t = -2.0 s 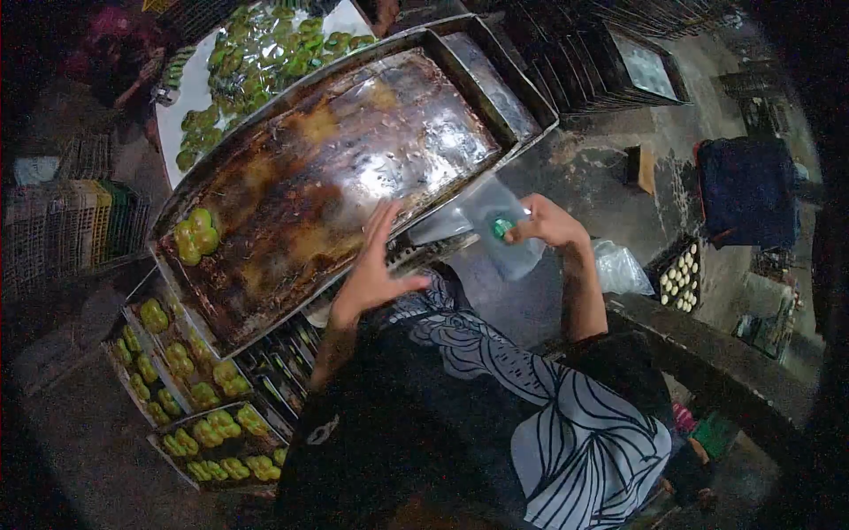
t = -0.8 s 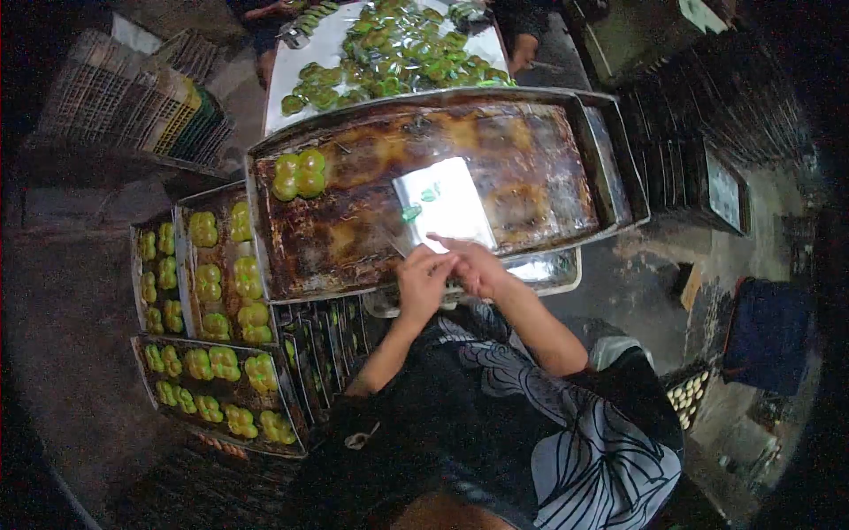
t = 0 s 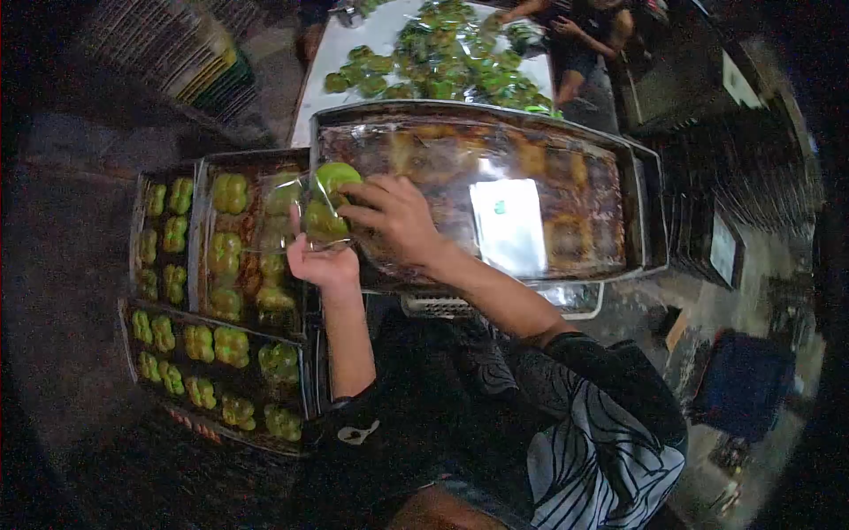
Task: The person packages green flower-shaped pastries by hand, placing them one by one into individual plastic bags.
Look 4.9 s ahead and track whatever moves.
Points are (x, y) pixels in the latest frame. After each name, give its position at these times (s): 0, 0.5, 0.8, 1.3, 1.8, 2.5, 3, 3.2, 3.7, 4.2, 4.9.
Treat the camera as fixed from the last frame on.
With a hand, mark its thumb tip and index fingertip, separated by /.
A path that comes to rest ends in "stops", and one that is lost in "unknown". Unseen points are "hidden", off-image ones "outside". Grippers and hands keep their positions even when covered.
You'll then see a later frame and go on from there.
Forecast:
stack of clear plastic bags: (508, 228) (508, 228) (508, 228) (486, 221) (355, 480) (324, 463) (299, 448) (289, 407) (483, 298) (580, 287) (554, 237)
metal baking tray: (215, 374) (215, 374) (215, 374) (215, 374) (225, 387) (288, 411) (452, 307) (492, 276) (517, 206) stops
green flower-shaped pastry: (332, 201) (464, 197) hidden hidden hidden hidden hidden hidden hidden hidden hidden
green flower-shaped pastry: (283, 423) (283, 423) (283, 423) (283, 423) (283, 423) (322, 505) (308, 321) (380, 218) (411, 154) stops
green flower-shaped pastry: (237, 412) (237, 412) (237, 412) (237, 412) (237, 412) (291, 485) (386, 296) (471, 229) (494, 162) (484, 146) (484, 146)
green flower-shaped pastry: (200, 392) (200, 392) (200, 392) (200, 392) (200, 392) (267, 436) (469, 278) (544, 259) (558, 181) (549, 163) (549, 163)
green flower-shaped pastry: (172, 379) (172, 379) (172, 379) (172, 379) (172, 379) (230, 384) (543, 268) (608, 281) (617, 200) (605, 172) (605, 172)
green flower-shaped pastry: (150, 367) (150, 367) (150, 367) (150, 367) (150, 367) (198, 334) (596, 264) (648, 301) (654, 214) (640, 180) (640, 180)
green flower-shaped pastry: (279, 362) (279, 362) (279, 362) (279, 362) (279, 362) (370, 506) (344, 409) (362, 318) (393, 247) (400, 244) (400, 244)
green flower-shaped pastry: (231, 347) (231, 347) (231, 347) (231, 347) (231, 347) (353, 469) (421, 391) (439, 334) (464, 302) (496, 257) (496, 257)
green flower-shaped pastry: (199, 342) (199, 342) (199, 342) (199, 342) (199, 342) (321, 428) (482, 374) (508, 344) (539, 258) (507, 220) (460, 170)
green flower-shaped pastry: (163, 331) (163, 331) (163, 331) (163, 331) (163, 331) (272, 357) (563, 336) (583, 350) (609, 263) (605, 237) (605, 237)
green flower-shaped pastry: (141, 325) (141, 325) (141, 325) (141, 325) (141, 325) (230, 301) (611, 328) (627, 360) (652, 272) (644, 237) (644, 237)
clear plastic bag with green logo: (305, 212) (483, 206) hidden hidden hidden hidden hidden hidden hidden hidden hidden
left hand: (292, 237)/(295, 208) (485, 231)/(493, 228) (510, 283)/(515, 271) (421, 375)/(405, 357) (365, 487)/(366, 481) (343, 494)/(344, 483) (300, 466)/(304, 454) (291, 437)/(292, 424) (462, 300)/(448, 299) (572, 286)/(562, 277) (557, 262)/(545, 221)
right hand: (365, 240)/(345, 221) (501, 220)/(506, 214) (521, 201)/(548, 181) (484, 229)/(495, 220) (297, 434)/(306, 403) (296, 385)/(295, 373) (582, 366)/(574, 370) (576, 385)/(568, 388) (604, 290)/(618, 304) (604, 307)/(591, 284) (569, 242)/(578, 225)

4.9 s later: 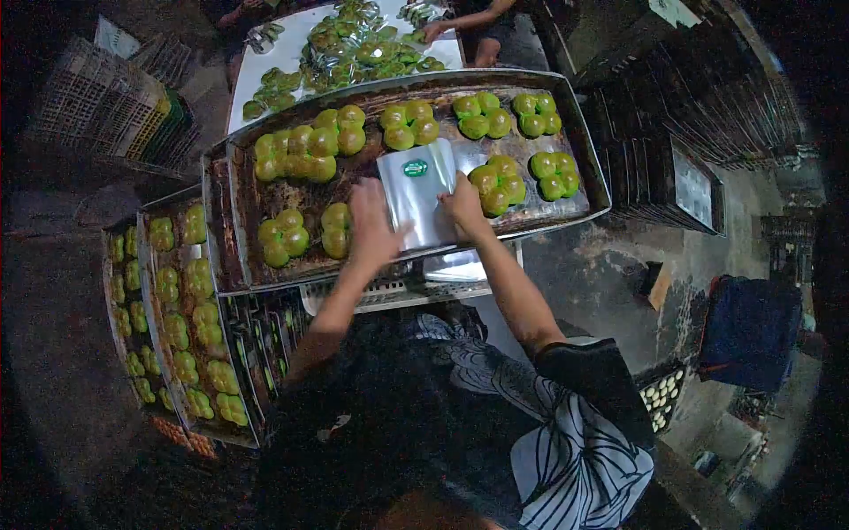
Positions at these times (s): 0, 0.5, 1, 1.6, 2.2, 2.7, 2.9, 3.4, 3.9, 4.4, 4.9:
green flower-shaped pastry: (409, 125) (409, 125) (409, 125) (409, 125) (409, 125) (409, 125) (406, 122) (331, 196) (424, 103) hidden hidden
green flower-shaped pastry: (340, 231) (340, 231) (340, 231) (270, 245) hidden hidden hidden hidden hidden hidden hidden
clear plastic bag with green logo: hidden (409, 239) (293, 240) (245, 226) hidden hidden hidden hidden hidden hidden hidden
clear plastic bag with green logo: hidden hidden hidden hidden (371, 219) (359, 168) (257, 204) (270, 162) (416, 98) hidden hidden
clear plastic bag with green logo: hidden hidden hidden hidden hidden hidden hidden hidden hidden (403, 226) (379, 194)
left hand: (406, 219)/(371, 181) (412, 264)/(409, 260) (289, 248)/(294, 235) (252, 237)/(268, 202) (396, 265)/(394, 256) (358, 210)/(345, 190) (261, 203)/(268, 193) (287, 179)/(295, 155) (412, 247)/(405, 237) (403, 247)/(403, 241) (384, 197)/(385, 187)
right hand: (437, 197)/(449, 177) (424, 270)/(433, 262) (336, 261)/(326, 238) (282, 270)/(276, 243) (393, 195)/(397, 181) (403, 170)/(368, 169) (371, 142)/(397, 119) (330, 223)/(328, 191) (369, 103)/(371, 96) (406, 250)/(417, 248) (473, 208)/(476, 179)

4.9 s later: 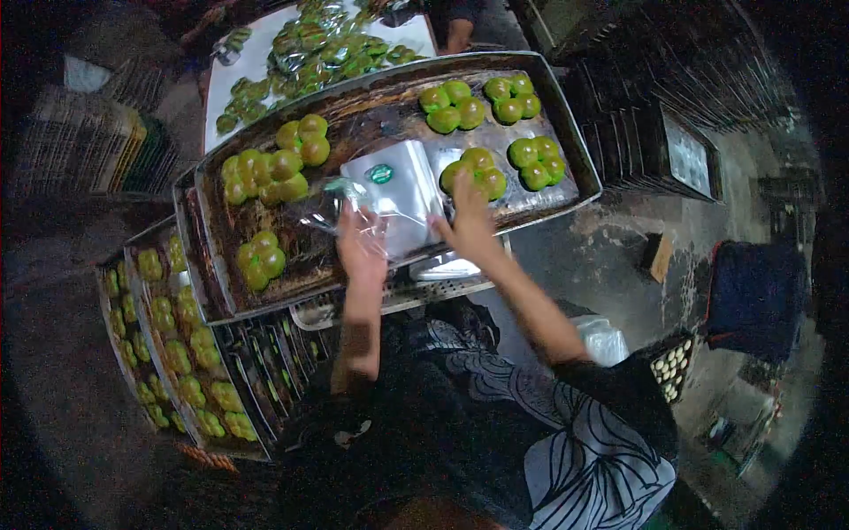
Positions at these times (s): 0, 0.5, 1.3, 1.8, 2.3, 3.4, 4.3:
green flower-shaped pastry: (451, 106) (451, 106) (451, 106) (451, 106) (275, 210) (318, 57) hidden
green flower-shaped pastry: (475, 174) (338, 230) hidden hidden hidden hidden hidden
clear plastic bag with green logo: (342, 212) (272, 219) hidden hidden hidden hidden hidden
clear plastic bag with green logo: hidden hidden (360, 241) (336, 191) (242, 224) (318, 57) hidden
left hand: (347, 215)/(350, 202) (287, 239)/(291, 200) (359, 274)/(357, 268) (324, 205)/(324, 191) (231, 229)/(232, 203) (388, 263)/(383, 250) (319, 177)/(325, 167)
right hand: (444, 216)/(444, 183) (355, 272)/(352, 248) (354, 282)/(363, 274) (373, 191)/(356, 185) (301, 230)/(293, 196) (292, 120)/(298, 95) (489, 107)/(512, 80)

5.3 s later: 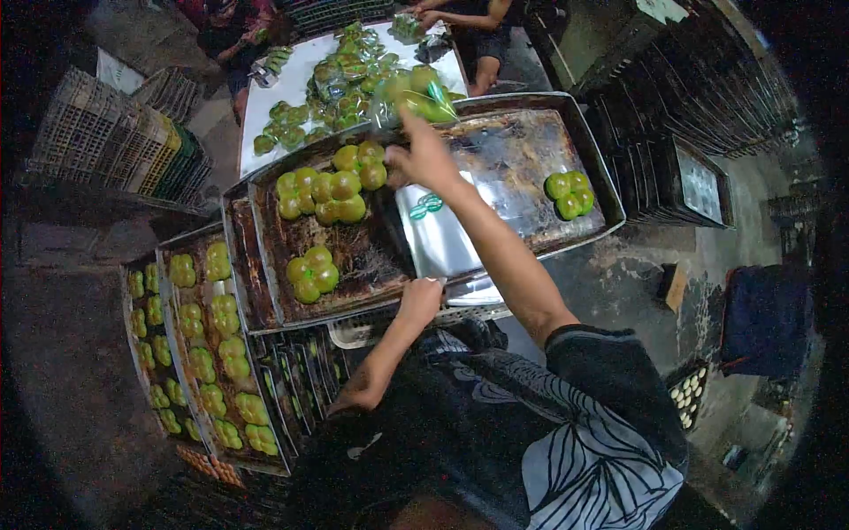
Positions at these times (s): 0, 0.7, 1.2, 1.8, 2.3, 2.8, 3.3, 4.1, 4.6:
green flower-shaped pastry: (338, 196) (338, 196) (338, 196) (338, 196) (338, 196) (333, 194) (315, 240) hidden hidden
green flower-shaped pastry: (569, 193) (569, 193) (422, 211) (400, 207) hidden hidden hidden hidden hidden
clear plastic bag with green logo: (427, 238) (460, 185) (355, 209) (406, 211) hidden hidden hidden hidden hidden
clear plastic bag with green logo: hidden hidden hidden hidden (401, 249) (270, 261) (278, 239) hidden hidden
clear plastic bag with green logo: hidden hidden hidden hidden hidden hidden hidden (396, 264) (242, 304)
left hand: (440, 300)/(437, 281) (462, 230)/(448, 209) (360, 224)/(355, 201) (427, 262)/(420, 248) (418, 272)/(415, 263) (266, 270)/(265, 261) (286, 260)/(294, 232) (405, 281)/(403, 276) (254, 305)/(254, 293)
right hand: (391, 140)/(403, 113) (501, 213)/(475, 206) (449, 225)/(452, 205) (416, 185)/(417, 177) (420, 270)/(421, 261) (330, 230)/(316, 204) (316, 269)/(308, 241) (408, 280)/(415, 282) (304, 284)/(288, 262)

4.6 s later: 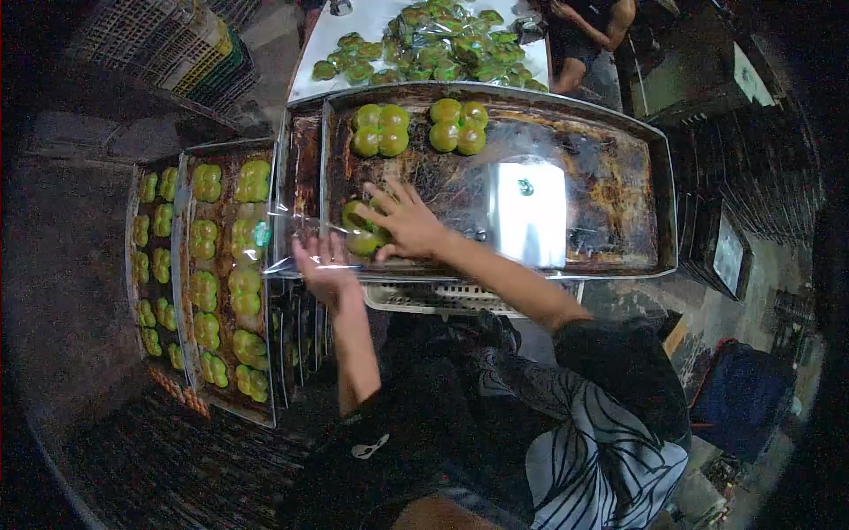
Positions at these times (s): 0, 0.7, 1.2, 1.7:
green flower-shaped pastry: (366, 225) (445, 215) (448, 195) hidden
clear plastic bag with green logo: (292, 241) (402, 170) (463, 188) hidden
left hand: (309, 247)/(308, 232) (409, 194)/(404, 164) (459, 202)/(479, 180) (493, 277)/(492, 273)
right hand: (380, 238)/(367, 207) (471, 245)/(488, 206) (497, 240)/(573, 183) (508, 261)/(511, 261)

